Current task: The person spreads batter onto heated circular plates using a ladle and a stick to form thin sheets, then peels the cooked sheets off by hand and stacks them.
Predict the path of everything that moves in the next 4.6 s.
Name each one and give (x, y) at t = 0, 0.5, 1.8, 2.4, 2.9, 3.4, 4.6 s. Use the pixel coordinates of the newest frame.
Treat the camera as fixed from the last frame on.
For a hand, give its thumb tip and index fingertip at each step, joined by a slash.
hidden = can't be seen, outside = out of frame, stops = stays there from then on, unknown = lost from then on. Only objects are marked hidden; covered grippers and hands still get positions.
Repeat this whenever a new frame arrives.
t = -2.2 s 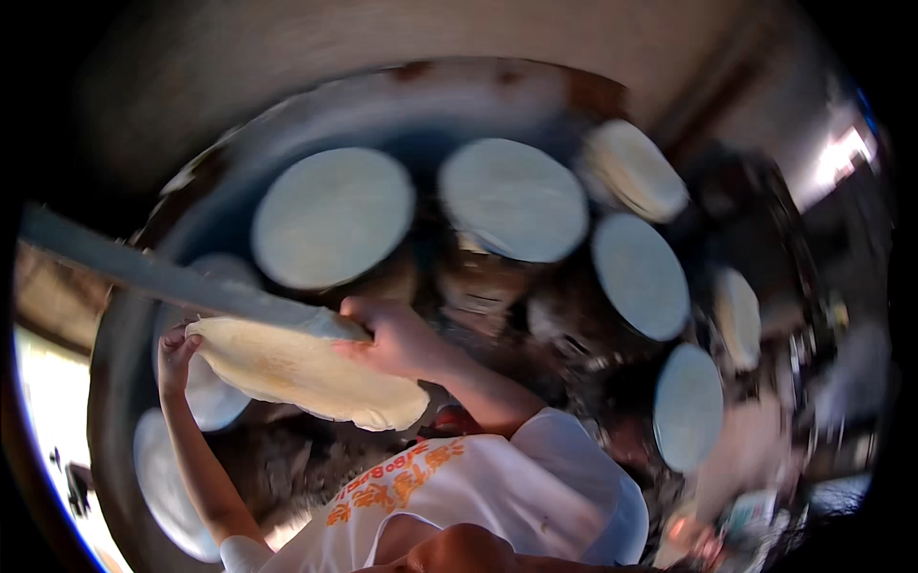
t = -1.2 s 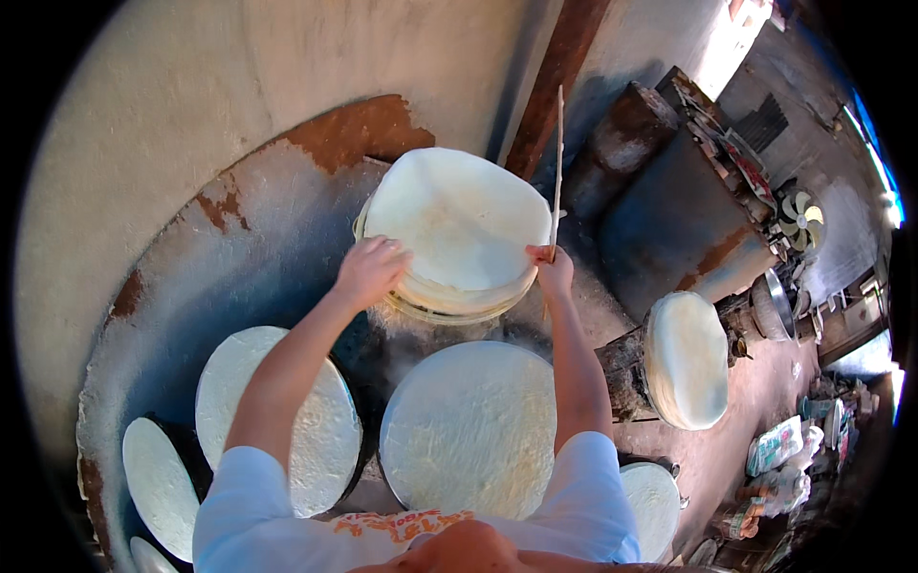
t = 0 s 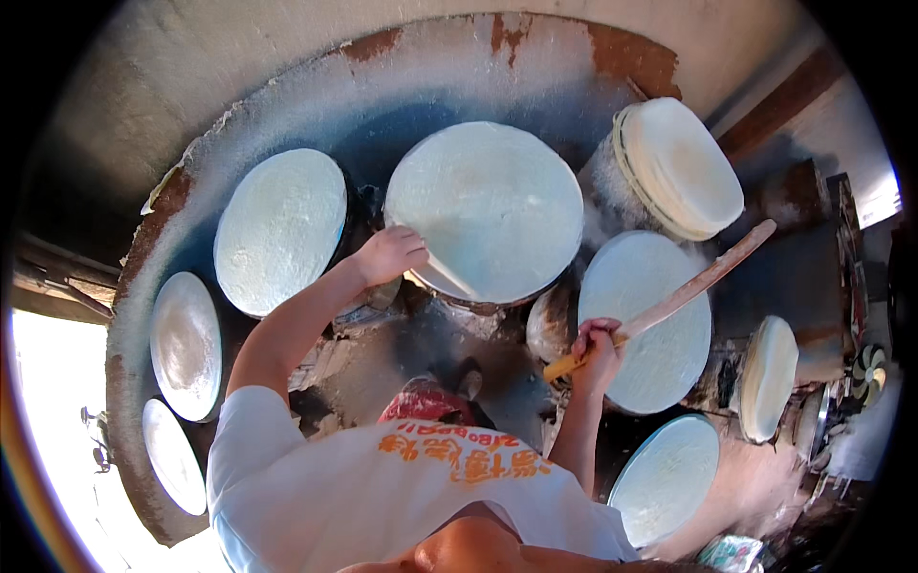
long flat wooden spreading stick: (671, 302) (618, 247) (244, 533) (275, 533) outside (211, 566) (204, 307)
metal ladle: hidden hidden (275, 553) (270, 540) outside outside (175, 336)
thin round sheet with curled edge: (485, 211) (457, 200) hidden (429, 218) stops
left hand: (411, 268)/(418, 263) (392, 262)/(401, 244) (287, 558)/(283, 555) (270, 538)/(270, 537) outside outside (175, 342)/(171, 324)
right hand: (593, 333)/(601, 325) (528, 299)/(532, 287) (241, 518)/(243, 516) (278, 531)/(276, 527) outside (231, 571)/(228, 567) (233, 361)/(225, 341)

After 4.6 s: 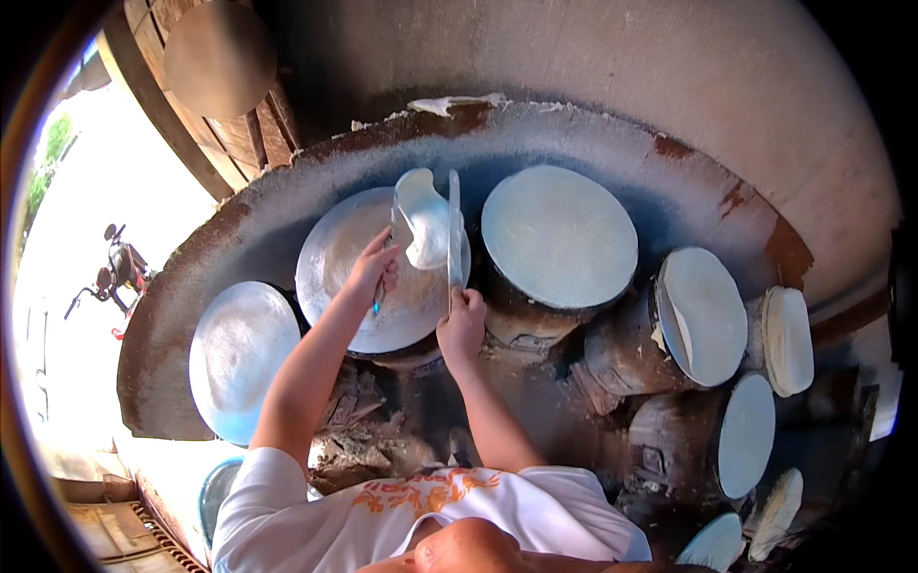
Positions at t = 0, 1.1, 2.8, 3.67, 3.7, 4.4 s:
long flat wooden spreading stick: (455, 244) (410, 231) (353, 243) (407, 274) (383, 289) (400, 333)
metal ladle: (392, 244) (297, 293) (280, 327) (284, 343) (277, 341) (249, 415)
left hand: (397, 250)/(390, 229) (292, 307)/(292, 326) (315, 353)/(282, 342) (315, 396)/(292, 365) (303, 396)/(280, 365) (285, 473)/(263, 430)
right hand: (449, 315)/(456, 291) (421, 285)/(418, 271) (434, 248)/(417, 245) (471, 350)/(461, 338) (445, 362)/(438, 347) (392, 364)/(395, 351)

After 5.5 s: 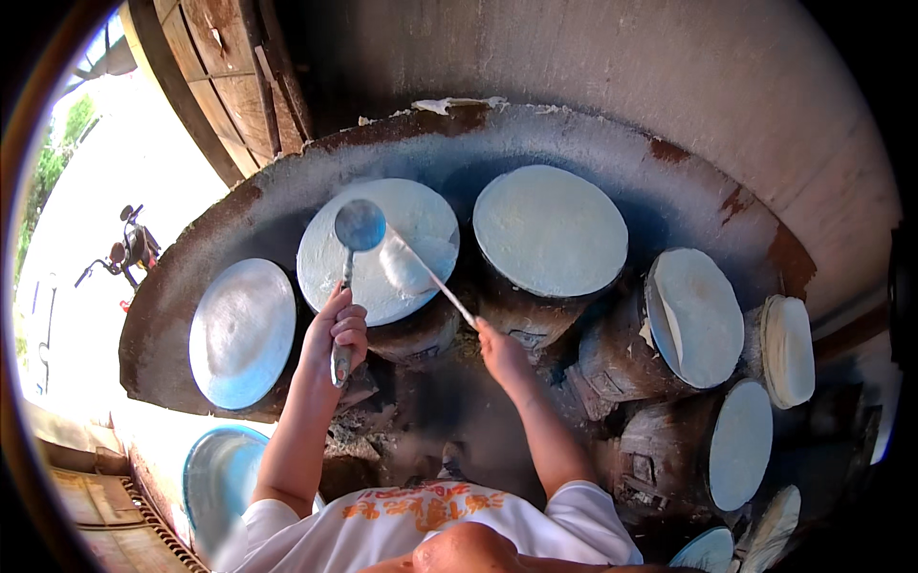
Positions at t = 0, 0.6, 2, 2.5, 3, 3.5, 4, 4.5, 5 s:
long flat wooden spreading stick: (433, 278) (418, 331) (269, 290) (264, 299) (241, 295) (249, 282) (223, 287) (210, 360) (248, 327)
metal ladle: (347, 279) (373, 326) (238, 306) (205, 336) (171, 363) (172, 364) (159, 380) (151, 395) (148, 362)
left hand: (341, 289)/(337, 292) (387, 324)/(383, 338) (248, 320)/(240, 301) (216, 353)/(208, 338) (175, 379)/(181, 399) (188, 391)/(181, 377) (180, 397)/(168, 389) (174, 411)/(161, 406) (175, 399)/(164, 380)
right hand: (484, 339)/(480, 320) (443, 378)/(440, 366) (286, 331)/(283, 319) (293, 345)/(284, 333) (267, 320)/(260, 313) (285, 291)/(273, 288) (258, 284)/(252, 289) (249, 329)/(241, 332) (290, 298)/(277, 300)

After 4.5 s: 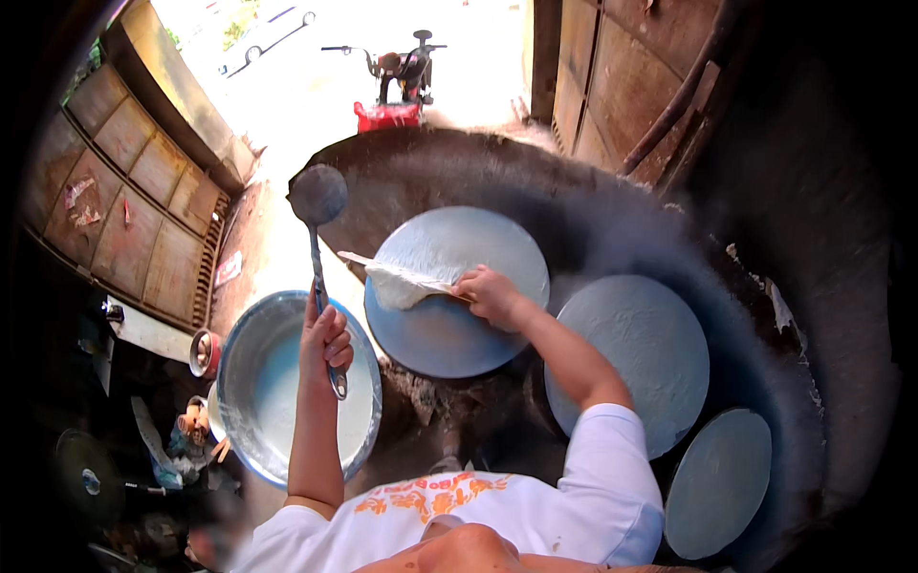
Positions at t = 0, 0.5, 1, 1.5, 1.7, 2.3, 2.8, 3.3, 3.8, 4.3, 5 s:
long flat wooden spreading stick: (409, 276) (476, 299) (443, 326) (388, 329) (414, 352) (488, 369) (478, 364) (567, 343) (522, 342) (474, 354) (448, 458)
metal ladle: (317, 265) (345, 245) (345, 250) (198, 327) (192, 326) (253, 322) (346, 304) (442, 303) (443, 307) (432, 331) (341, 376)
left hand: (328, 308)/(318, 280) (341, 311)/(347, 280) (331, 321)/(342, 299) (213, 389)/(206, 332) (206, 393)/(204, 335) (269, 394)/(261, 339) (354, 383)/(346, 323) (420, 372)/(427, 314) (425, 313)/(401, 332) (444, 332)/(435, 340) (348, 365)/(340, 370)
right hand: (474, 296)/(464, 290) (538, 323)/(526, 310) (512, 366)/(499, 358) (374, 356)/(383, 353) (394, 379)/(407, 372) (477, 405)/(487, 391) (480, 421)/(487, 404) (548, 412)/(554, 398) (531, 394)/(536, 380) (466, 414)/(470, 400) (454, 518)/(465, 505)

